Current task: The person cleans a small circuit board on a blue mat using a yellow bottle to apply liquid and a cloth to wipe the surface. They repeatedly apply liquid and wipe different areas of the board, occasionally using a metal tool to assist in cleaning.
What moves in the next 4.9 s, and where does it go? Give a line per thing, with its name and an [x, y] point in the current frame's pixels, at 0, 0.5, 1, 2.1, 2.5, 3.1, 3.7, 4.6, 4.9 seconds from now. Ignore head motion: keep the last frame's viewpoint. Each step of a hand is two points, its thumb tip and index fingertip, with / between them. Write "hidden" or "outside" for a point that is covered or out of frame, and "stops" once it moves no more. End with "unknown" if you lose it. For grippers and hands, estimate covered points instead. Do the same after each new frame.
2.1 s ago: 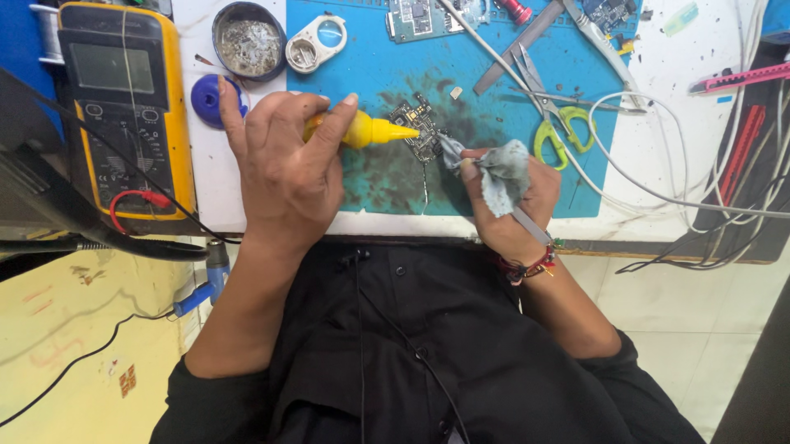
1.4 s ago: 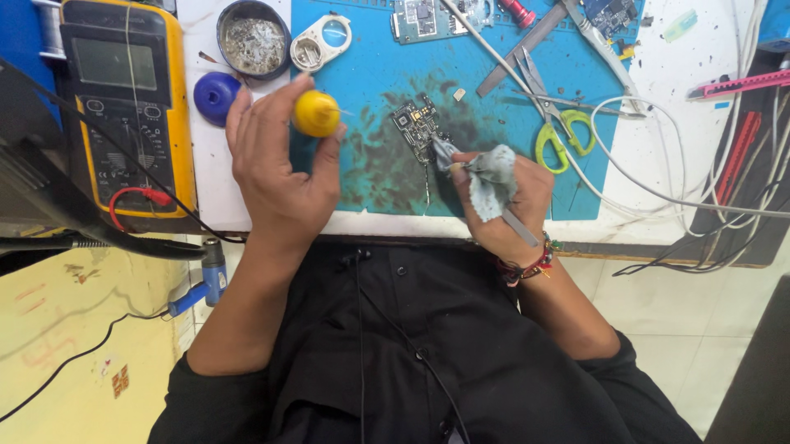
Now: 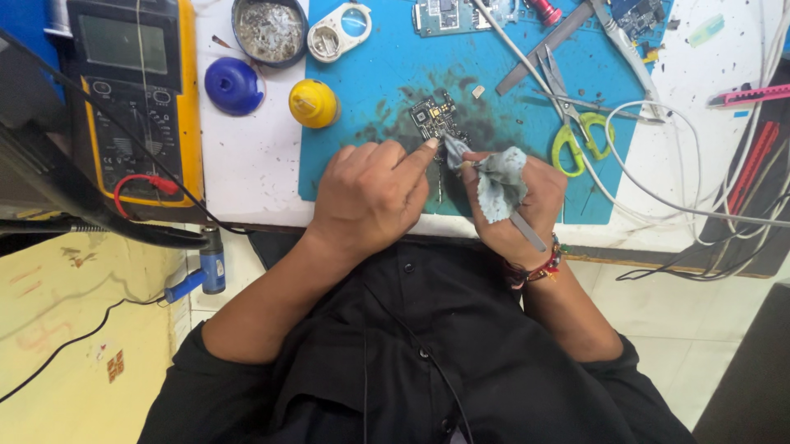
yellow squeeze bottle: [314, 104] [314, 104] [366, 123] [322, 108] stops
pale blue-grey cleaning cloth: [497, 181] [503, 175] [525, 170] [494, 179] [495, 179] [499, 176] [495, 182] [504, 182] [507, 195]
metal tweezers: [516, 220] [521, 216] [535, 215] [514, 222] [515, 221] [516, 218] [514, 221] [521, 223] [525, 236]
left hand: [422, 176]/[435, 145] [420, 182]/[425, 156] [365, 137]/[356, 88] [358, 122]/[316, 73] [349, 161]/[220, 156] [434, 167]/[423, 97] [436, 168]/[422, 102] stops
right hand: [468, 166]/[475, 161] [471, 164]/[477, 163] [487, 156]/[492, 149] [465, 169]/[472, 162] [467, 161]/[477, 162] [466, 162]/[473, 157] [465, 165]/[476, 164] [472, 167]/[480, 168] [476, 177]/[485, 178]

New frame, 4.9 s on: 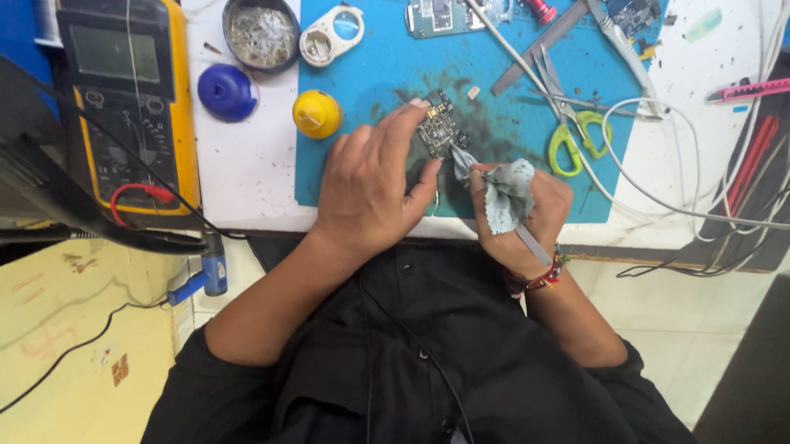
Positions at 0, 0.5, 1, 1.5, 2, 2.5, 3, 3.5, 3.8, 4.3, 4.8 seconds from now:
pale blue-grey cleaning cloth: [505, 192] [494, 199] [500, 194] [480, 181] [475, 185] [474, 187] [467, 191] [466, 187] [470, 188] [534, 182] [482, 208]
metal tweezers: [523, 234] [510, 238] [515, 234] [504, 219] [498, 223] [495, 226] [490, 232] [490, 226] [492, 228] [545, 232] [572, 220]
left hand: [434, 166]/[421, 105] [432, 165]/[419, 106] [432, 166]/[419, 105] [421, 167]/[419, 103] [419, 167]/[421, 104] [418, 166]/[419, 106] [416, 164]/[421, 104] [414, 164]/[420, 104] [414, 163]/[419, 104] [426, 176]/[421, 121] [438, 235]/[423, 232]
right hand: [473, 175]/[483, 176] [467, 177]/[481, 181] [470, 173]/[484, 177] [443, 167]/[451, 158] [441, 171]/[457, 169] [441, 174]/[454, 172] [439, 179]/[450, 172] [437, 178]/[447, 167] [438, 171]/[448, 165] [491, 181]/[492, 171] [656, 222]/[545, 201]

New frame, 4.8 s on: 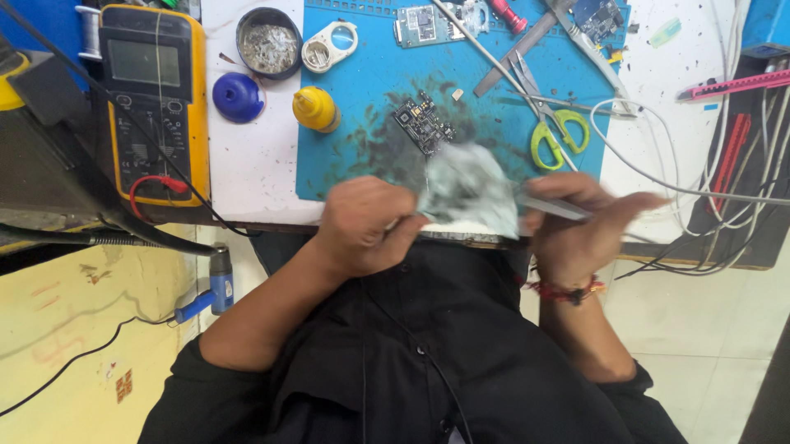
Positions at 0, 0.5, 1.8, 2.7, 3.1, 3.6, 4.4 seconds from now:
yellow squeeze bottle: [316, 110] [316, 110] [316, 110] [317, 109] [321, 109] [333, 112] [364, 117]
pale blue-grey cleaning cloth: [468, 191] [448, 172] [440, 190] [464, 131] [423, 97] [428, 94] [497, 130]
metal tweezers: [558, 207] [601, 70] [568, 72] stops
small black circuit board: [422, 123] [422, 123] [422, 123] [422, 123] [405, 135] [420, 137] [427, 121]
left hand: [429, 220]/[413, 215] [434, 215]/[414, 206] [415, 171]/[416, 172] [350, 125]/[305, 82] [350, 122]/[313, 80] [359, 125]/[321, 78] [347, 134]/[348, 90]
right hand: [630, 196]/[530, 190] [509, 165]/[549, 130] [460, 227]/[453, 218] [434, 154]/[463, 128] [419, 148]/[424, 112] [416, 153]/[431, 90] [498, 131]/[490, 120]

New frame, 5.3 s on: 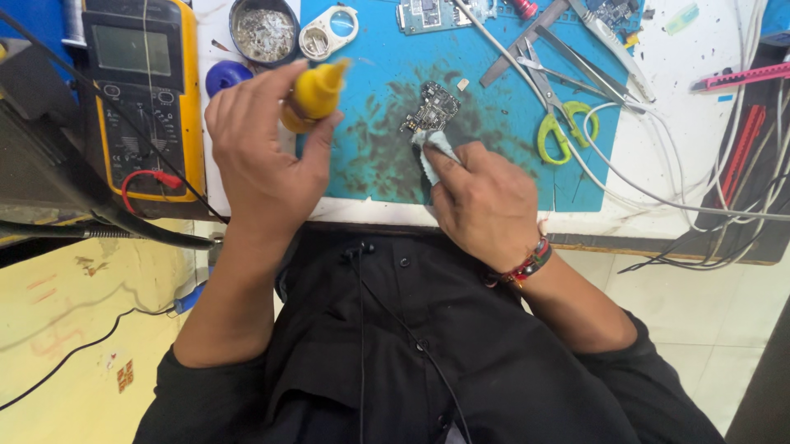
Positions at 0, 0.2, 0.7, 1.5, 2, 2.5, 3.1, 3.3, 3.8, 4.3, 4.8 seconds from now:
yellow squeeze bottle: [311, 97] [283, 87] [251, 88] [260, 83] stops
pale blue-grey cleaning cloth: [432, 150] [431, 145] [422, 147] [518, 151] [442, 222] [498, 146] [442, 130] [439, 123] [437, 129] [447, 144] [443, 120]
left hand: [332, 117]/[302, 77] [315, 101]/[274, 70] [287, 99]/[233, 63] [384, 182]/[366, 161] [443, 211]/[424, 210] [434, 177]/[422, 147] [423, 155]/[418, 102] [422, 155]/[417, 105] [422, 155]/[419, 119] [422, 156]/[417, 120] [427, 166]/[415, 82]
right hand: [440, 184]/[426, 152] [438, 181]/[423, 147] [434, 181]/[417, 144] [499, 156]/[502, 137] [453, 242]/[448, 229] [495, 156]/[494, 141] [459, 147]/[442, 129] [459, 144]/[440, 127] [459, 144]/[440, 123] [465, 150]/[449, 135] [449, 154]/[444, 124]

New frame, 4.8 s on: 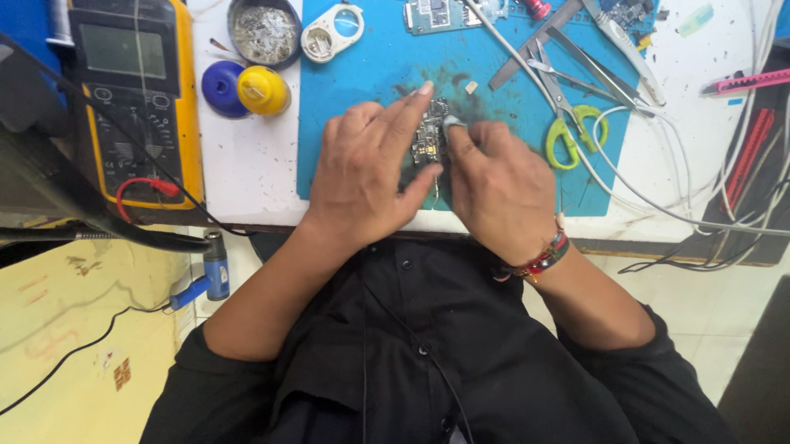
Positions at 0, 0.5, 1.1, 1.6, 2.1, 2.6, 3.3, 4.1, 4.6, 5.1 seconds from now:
pale blue-grey cleaning cloth: [451, 125] [452, 129] [452, 131] [436, 114] [447, 121] [453, 124] [439, 120] [433, 139] [450, 157] [457, 148]
right hand: [457, 159]/[452, 129] [462, 170]/[449, 134] [461, 170]/[447, 139] [442, 155]/[434, 123] [451, 154]/[444, 128] [455, 155]/[448, 131] [455, 159]/[439, 129] [454, 172]/[437, 149] [464, 188]/[449, 168] [467, 190]/[458, 160]

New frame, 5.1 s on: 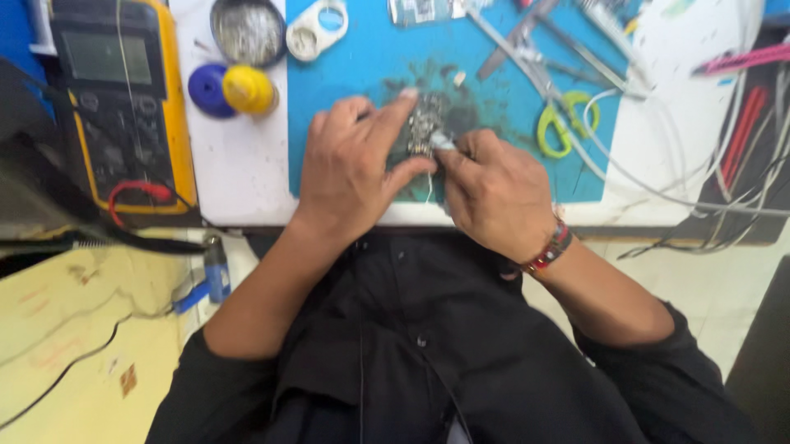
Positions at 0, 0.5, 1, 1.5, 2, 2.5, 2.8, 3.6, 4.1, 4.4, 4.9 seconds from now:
yellow squeeze bottle: [249, 90] [249, 90] [249, 90] [249, 90] [249, 90] [249, 90] [249, 90] [249, 90] [249, 90] [249, 90] [270, 113]
pale blue-grey cleaning cloth: [442, 142] [446, 145] [445, 147] [456, 164] [432, 220] [436, 226] [449, 219] [430, 201] [443, 198] [467, 214] [504, 145]
small black circuit board: [425, 126] [423, 129] [423, 129] [421, 122] [416, 110] stops
left hand: [433, 170]/[411, 93] [432, 168]/[411, 94] [432, 166]/[412, 94] [429, 163]/[415, 85] [443, 230]/[446, 188] [444, 222]/[427, 208] [450, 237]/[432, 220] [414, 188]/[409, 179] [426, 195]/[417, 189] [437, 227]/[424, 215] [296, 120]/[253, 77]
right hand: [455, 183]/[443, 153] [455, 181]/[442, 156] [452, 182]/[441, 159] [465, 186]/[462, 169] [456, 233]/[456, 224] [461, 220]/[457, 212] [464, 224]/[465, 211] [486, 210]/[465, 198] [462, 219]/[443, 200] [499, 176]/[475, 168] [502, 135]/[503, 126]

